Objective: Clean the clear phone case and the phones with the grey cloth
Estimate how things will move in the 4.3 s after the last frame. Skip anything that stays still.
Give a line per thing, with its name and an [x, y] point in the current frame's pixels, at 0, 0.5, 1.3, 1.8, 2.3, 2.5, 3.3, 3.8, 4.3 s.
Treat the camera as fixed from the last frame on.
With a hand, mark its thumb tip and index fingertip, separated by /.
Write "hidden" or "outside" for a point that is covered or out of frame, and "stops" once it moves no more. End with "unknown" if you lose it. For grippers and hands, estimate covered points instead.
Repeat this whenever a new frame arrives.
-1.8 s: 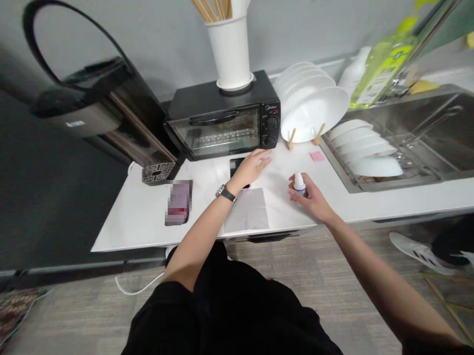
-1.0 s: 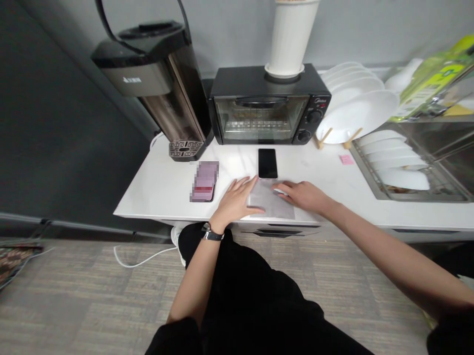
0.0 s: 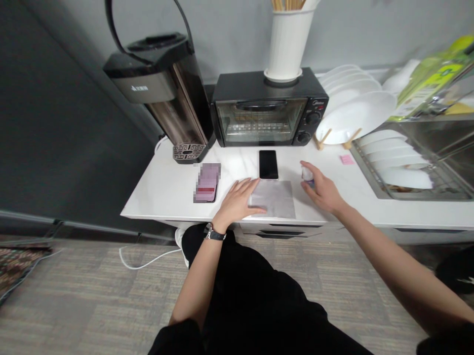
small white spray bottle: [307, 177] [334, 159] stops
black smartphone: [268, 164] [268, 164] [264, 158] [275, 158] [278, 159] [273, 151] [280, 153] [256, 136] [268, 156]
clear phone case: [268, 164] [268, 164] [265, 158] [275, 157] [278, 158] [274, 152] [282, 154] [279, 148] [290, 155]
left hand: [266, 212]/[261, 179] [262, 200]/[259, 178] [261, 171]/[257, 155] [271, 169]/[274, 148] [272, 167]/[277, 148] [271, 163]/[268, 140] [281, 165]/[275, 139] [268, 147]/[249, 120] [271, 167]/[272, 147]
right hand: [300, 184]/[298, 164] [322, 167]/[345, 140] [284, 149]/[280, 150] [287, 143]/[280, 156] [289, 141]/[282, 150] [289, 142]/[279, 147] [293, 138]/[285, 147] [299, 137]/[287, 146] [313, 135]/[302, 148]

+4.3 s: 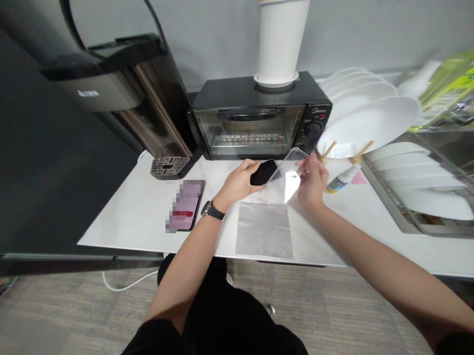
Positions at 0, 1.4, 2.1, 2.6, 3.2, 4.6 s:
black smartphone: [261, 173] [260, 182] stops
clear phone case: [286, 176] [240, 218] [258, 225] stops
grey cloth: [264, 230] [267, 230] [262, 219] [252, 237] [266, 220] [271, 221]
left hand: [265, 186]/[265, 163] [236, 234]/[226, 203] [252, 244]/[240, 204] [255, 242]/[242, 202] [256, 239]/[246, 200] [256, 243]/[245, 199]
right hand: [315, 152]/[301, 166] [285, 233]/[283, 222] [276, 229]/[268, 219] [241, 271]/[236, 232] [248, 245]/[258, 211] [267, 240]/[272, 209]

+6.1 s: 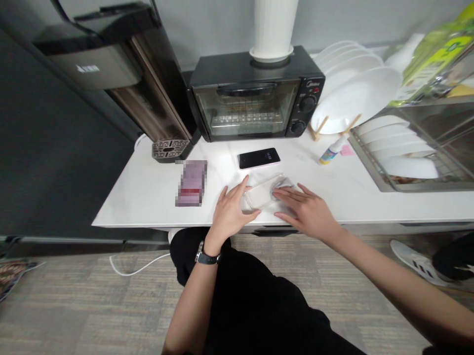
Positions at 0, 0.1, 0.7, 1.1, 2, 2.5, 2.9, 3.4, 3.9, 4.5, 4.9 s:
clear phone case: [264, 193] [264, 193] [265, 191] [268, 190] [269, 191] [269, 189] stops
grey cloth: [271, 195] [274, 190] [273, 196] [254, 205] [278, 191] [261, 200] [275, 187] [272, 187] [260, 197] [262, 192] [275, 185]
left hand: [259, 210]/[249, 174] [259, 210]/[250, 174] [258, 208]/[251, 174] [255, 209]/[249, 175] [260, 207]/[251, 173] [257, 206]/[252, 174] [258, 205]/[253, 175] [257, 203]/[253, 172] [256, 200]/[251, 169] [257, 203]/[251, 169] [258, 205]/[254, 171]
right hand: [276, 213]/[272, 193] [275, 205]/[276, 183] [272, 214]/[271, 193] [238, 230]/[244, 199] [276, 208]/[274, 191] [250, 222]/[250, 199] [269, 201]/[272, 181] [267, 203]/[269, 179] [249, 220]/[246, 197] [249, 215]/[248, 192] [262, 199]/[267, 181]

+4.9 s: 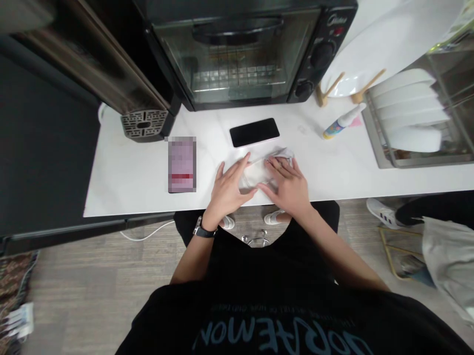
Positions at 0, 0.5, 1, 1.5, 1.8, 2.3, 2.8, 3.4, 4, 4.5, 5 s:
grey cloth: [273, 168] [287, 172] [274, 179] [260, 181] [286, 171] [278, 175] [261, 179] [258, 177] [260, 175] [280, 165] [290, 168]
right hand: [259, 184]/[264, 162] [276, 187]/[273, 169] [266, 200]/[259, 185] [251, 199]/[244, 186] [280, 183]/[277, 170] [270, 194]/[265, 183] [253, 203]/[248, 185] [246, 202]/[246, 180] [250, 195]/[251, 173] [268, 176]/[274, 158] [280, 178]/[278, 167]

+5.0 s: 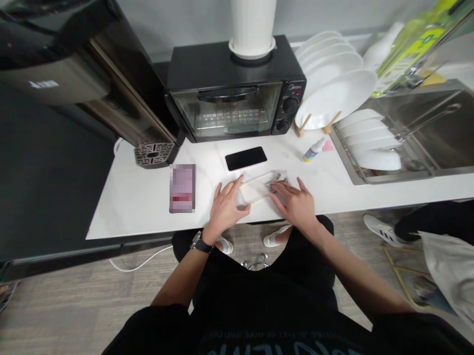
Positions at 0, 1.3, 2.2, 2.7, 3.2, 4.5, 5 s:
grey cloth: [276, 186] [266, 184] [250, 193] [250, 192] [253, 191] [263, 194] [253, 197]
right hand: [268, 195]/[267, 186] [261, 195]/[262, 182] [244, 214]/[240, 200] [244, 210]/[241, 196] [244, 207]/[243, 192] [258, 211]/[252, 203] [247, 221]/[244, 206]

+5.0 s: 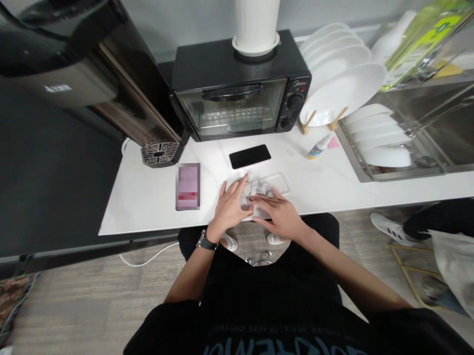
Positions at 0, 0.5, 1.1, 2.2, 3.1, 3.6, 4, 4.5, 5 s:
grey cloth: [258, 195] [256, 194] [269, 186] [262, 188] [284, 190] [269, 187] [260, 196] [286, 193] [269, 189]
right hand: [252, 219]/[249, 204] [247, 218]/[246, 201] [260, 203]/[256, 189] [257, 203]/[250, 193] [285, 207]/[275, 195] [271, 201]/[261, 191] [262, 216]/[252, 207] [286, 207]/[278, 199] [267, 200]/[259, 191]

